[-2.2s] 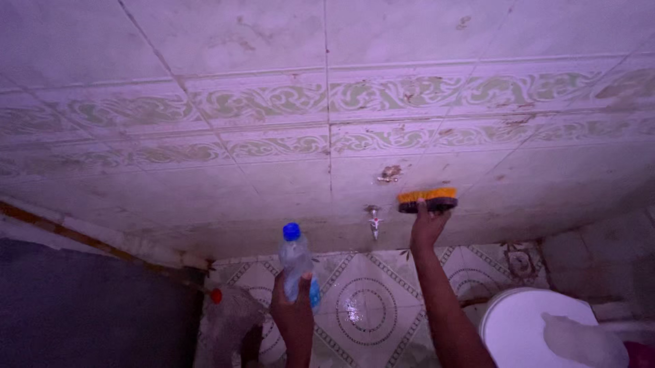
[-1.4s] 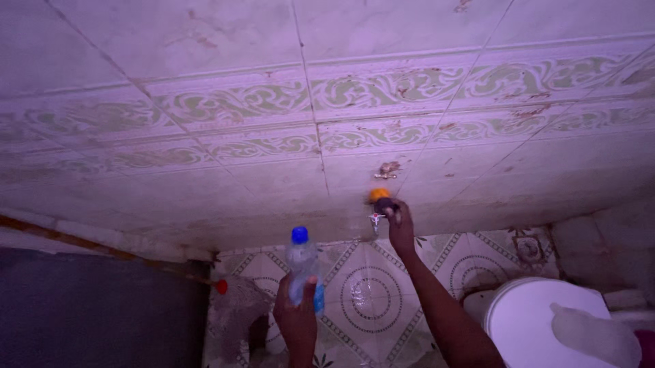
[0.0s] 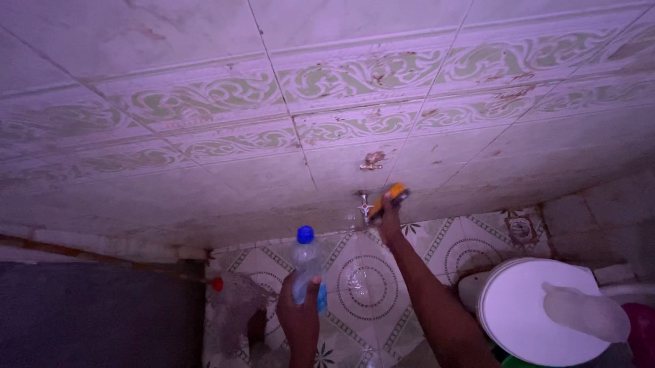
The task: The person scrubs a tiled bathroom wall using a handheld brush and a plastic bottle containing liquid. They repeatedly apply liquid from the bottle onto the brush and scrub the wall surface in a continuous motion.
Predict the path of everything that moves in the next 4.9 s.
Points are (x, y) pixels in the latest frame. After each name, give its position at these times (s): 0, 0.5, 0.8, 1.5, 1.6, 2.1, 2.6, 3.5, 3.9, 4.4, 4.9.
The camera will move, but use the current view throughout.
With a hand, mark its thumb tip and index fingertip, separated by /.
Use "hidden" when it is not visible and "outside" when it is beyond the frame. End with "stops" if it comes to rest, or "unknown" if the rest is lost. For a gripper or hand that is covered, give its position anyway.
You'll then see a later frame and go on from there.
scrub brush with orange bristles: (390, 201) (412, 199) (384, 201) (396, 226) (359, 236) (325, 202) (287, 195) (291, 177) (387, 139) (520, 44) (462, 122)
clear plastic bottle with blue cap: (308, 269) (309, 271) (297, 277) (285, 276) (285, 275) (276, 272) (267, 276) (259, 288) (248, 286) (284, 261) (295, 242)
left hand: (316, 277)/(302, 272) (315, 280)/(296, 273) (305, 288)/(289, 284) (292, 283)/(281, 279) (292, 283)/(279, 280) (281, 281)/(270, 279) (274, 283)/(266, 278) (267, 296)/(259, 291) (258, 297)/(248, 291) (295, 263)/(281, 253) (306, 250)/(291, 240)
right hand: (398, 193)/(383, 192) (413, 179)/(406, 169) (382, 175)/(375, 174) (407, 209)/(408, 218) (370, 209)/(357, 213) (320, 200)/(320, 198) (298, 204)/(298, 195) (284, 187)/(303, 173) (358, 149)/(410, 145) (459, 82)/(528, 62) (423, 140)/(468, 140)

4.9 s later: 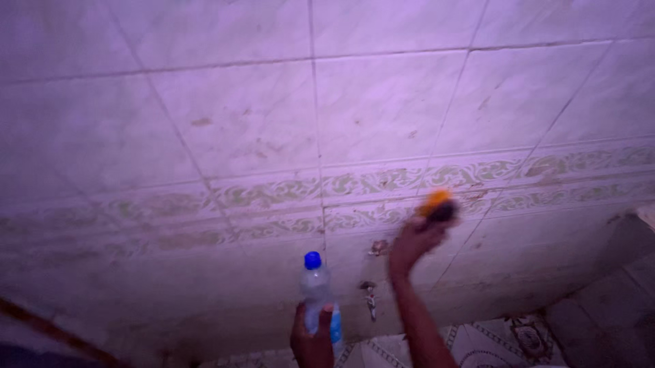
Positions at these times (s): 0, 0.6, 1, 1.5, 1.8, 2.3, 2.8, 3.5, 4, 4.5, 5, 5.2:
scrub brush with orange bristles: (438, 208) (375, 223) (399, 236) (412, 249) (357, 258) (386, 267) (401, 254) (353, 264) (362, 263) (361, 260) (388, 258) (365, 263)
clear plastic bottle with blue cap: (319, 298) (324, 296) (314, 302) (322, 308) (333, 310) (333, 312) (323, 309) (323, 314) (310, 319) (326, 308) (318, 314) (316, 318)
left hand: (329, 304)/(315, 299) (333, 303)/(320, 296) (322, 311)/(309, 307) (332, 315)/(317, 313) (343, 316)/(327, 310) (342, 320)/(327, 317) (334, 315)/(321, 313) (330, 322)/(319, 318) (320, 326)/(304, 324) (334, 318)/(322, 314) (326, 321)/(314, 317) (325, 324)/(312, 319)
right hand: (413, 220)/(444, 220) (378, 235)/(378, 218) (395, 254)/(409, 237) (413, 256)/(414, 238) (361, 277)/(348, 253) (386, 267)/(378, 262) (398, 256)/(399, 247) (355, 268)/(355, 260) (363, 260)/(363, 256) (370, 259)/(368, 255) (380, 262)/(379, 253) (371, 262)/(374, 255)

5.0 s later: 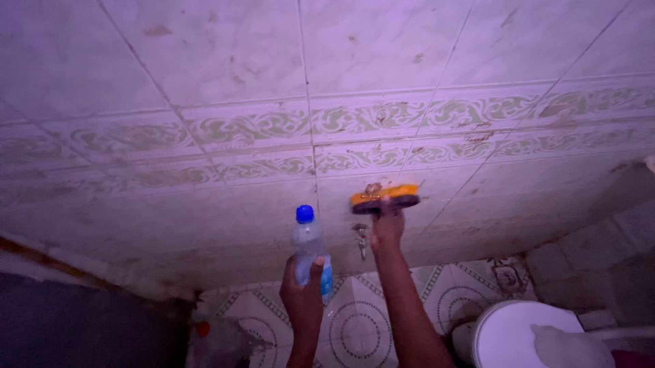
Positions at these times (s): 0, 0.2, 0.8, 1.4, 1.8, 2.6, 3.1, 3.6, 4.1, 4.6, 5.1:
scrub brush with orange bristles: (385, 199) (361, 204) (378, 199) (421, 167) (402, 194) (378, 207) (354, 212) (350, 214) (376, 212) (406, 187) (398, 173)
clear plastic bottle with blue cap: (310, 252) (308, 255) (311, 250) (324, 247) (325, 246) (313, 250) (325, 250) (318, 250) (312, 249) (300, 253) (295, 256)
left hand: (318, 259)/(306, 255) (317, 261)/(304, 256) (320, 257)/(308, 255) (331, 256)/(320, 250) (331, 253)/(318, 247) (321, 257)/(311, 254) (332, 256)/(319, 250) (325, 257)/(314, 252) (322, 256)/(310, 253) (310, 260)/(299, 257) (306, 264)/(292, 260)
right hand: (377, 203)/(376, 195) (367, 203)/(371, 196) (372, 204)/(369, 198) (404, 181)/(417, 174) (397, 210)/(411, 188) (381, 227)/(398, 197) (345, 222)/(348, 217) (351, 212)/(354, 206) (368, 210)/(381, 206) (398, 198)/(416, 185) (386, 189)/(409, 172)

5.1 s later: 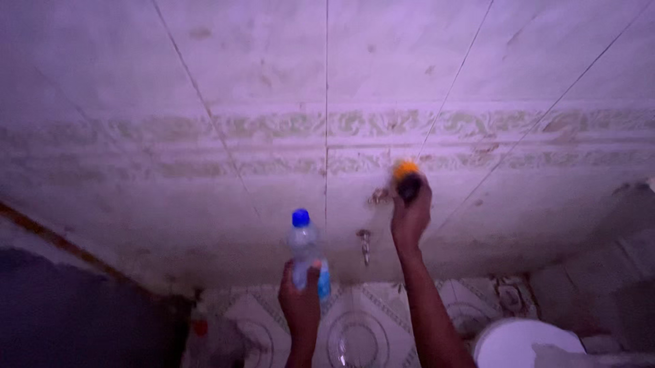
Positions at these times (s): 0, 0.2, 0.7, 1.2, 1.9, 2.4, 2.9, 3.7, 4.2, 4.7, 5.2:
scrub brush with orange bristles: (407, 181) (368, 193) (376, 218) (328, 218) (360, 178) (375, 203) (403, 202) (359, 218) (405, 196) (421, 183) (363, 201)
clear plastic bottle with blue cap: (306, 256) (307, 257) (307, 254) (284, 253) (291, 255) (294, 254) (300, 251) (319, 254) (310, 256) (333, 244) (347, 180)
left hand: (317, 263)/(303, 260) (316, 264)/(302, 262) (317, 261)/(308, 259) (294, 258)/(282, 259) (299, 259)/(289, 258) (302, 259)/(291, 257) (309, 256)/(298, 255) (327, 260)/(317, 258) (319, 261)/(306, 257) (335, 246)/(321, 238) (348, 187)/(333, 176)
right hand: (396, 196)/(418, 181) (369, 206)/(369, 181) (368, 225)/(375, 221) (329, 212)/(327, 214) (362, 191)/(351, 172) (371, 211)/(364, 197) (407, 215)/(407, 191) (366, 221)/(363, 217) (389, 205)/(409, 192) (407, 197)/(430, 184) (373, 193)/(366, 190)

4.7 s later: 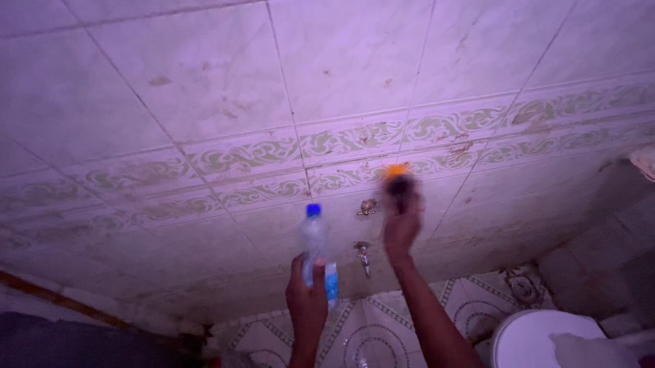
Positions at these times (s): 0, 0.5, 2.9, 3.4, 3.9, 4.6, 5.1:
scrub brush with orange bristles: (398, 182) (347, 208) (336, 155) (334, 188) (299, 210) (311, 196) (261, 199)
clear plastic bottle with blue cap: (318, 257) (319, 192) hidden hidden hidden hidden hidden
left hand: (319, 258)/(306, 252) (321, 198)/(306, 190) unknown
right hand: (387, 197)/(407, 181) (354, 199)/(349, 196) (341, 173)/(326, 154) (337, 204)/(312, 188) (295, 233)/(273, 220) (314, 213)/(289, 200) (260, 223)/(249, 213)

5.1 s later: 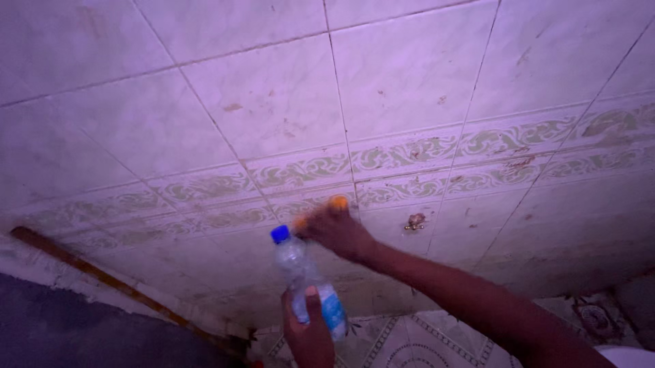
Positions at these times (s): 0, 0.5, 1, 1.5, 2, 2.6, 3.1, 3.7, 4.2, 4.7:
scrub brush with orange bristles: (320, 216) (380, 152) (341, 245) (343, 241) (508, 209) (390, 175) (473, 234) (432, 204) (410, 196) (430, 246)
clear plastic bottle with blue cap: hidden hidden hidden hidden hidden hidden hidden hidden (379, 269) (362, 269)
right hand: (319, 239)/(309, 229) (397, 170)/(385, 150) (340, 268)/(323, 260) (337, 258)/(326, 249) (489, 212)/(531, 214) (405, 186)/(407, 178) (474, 226)/(489, 221) (440, 220)/(446, 197) (404, 218)/(420, 204) (433, 240)/(442, 236)

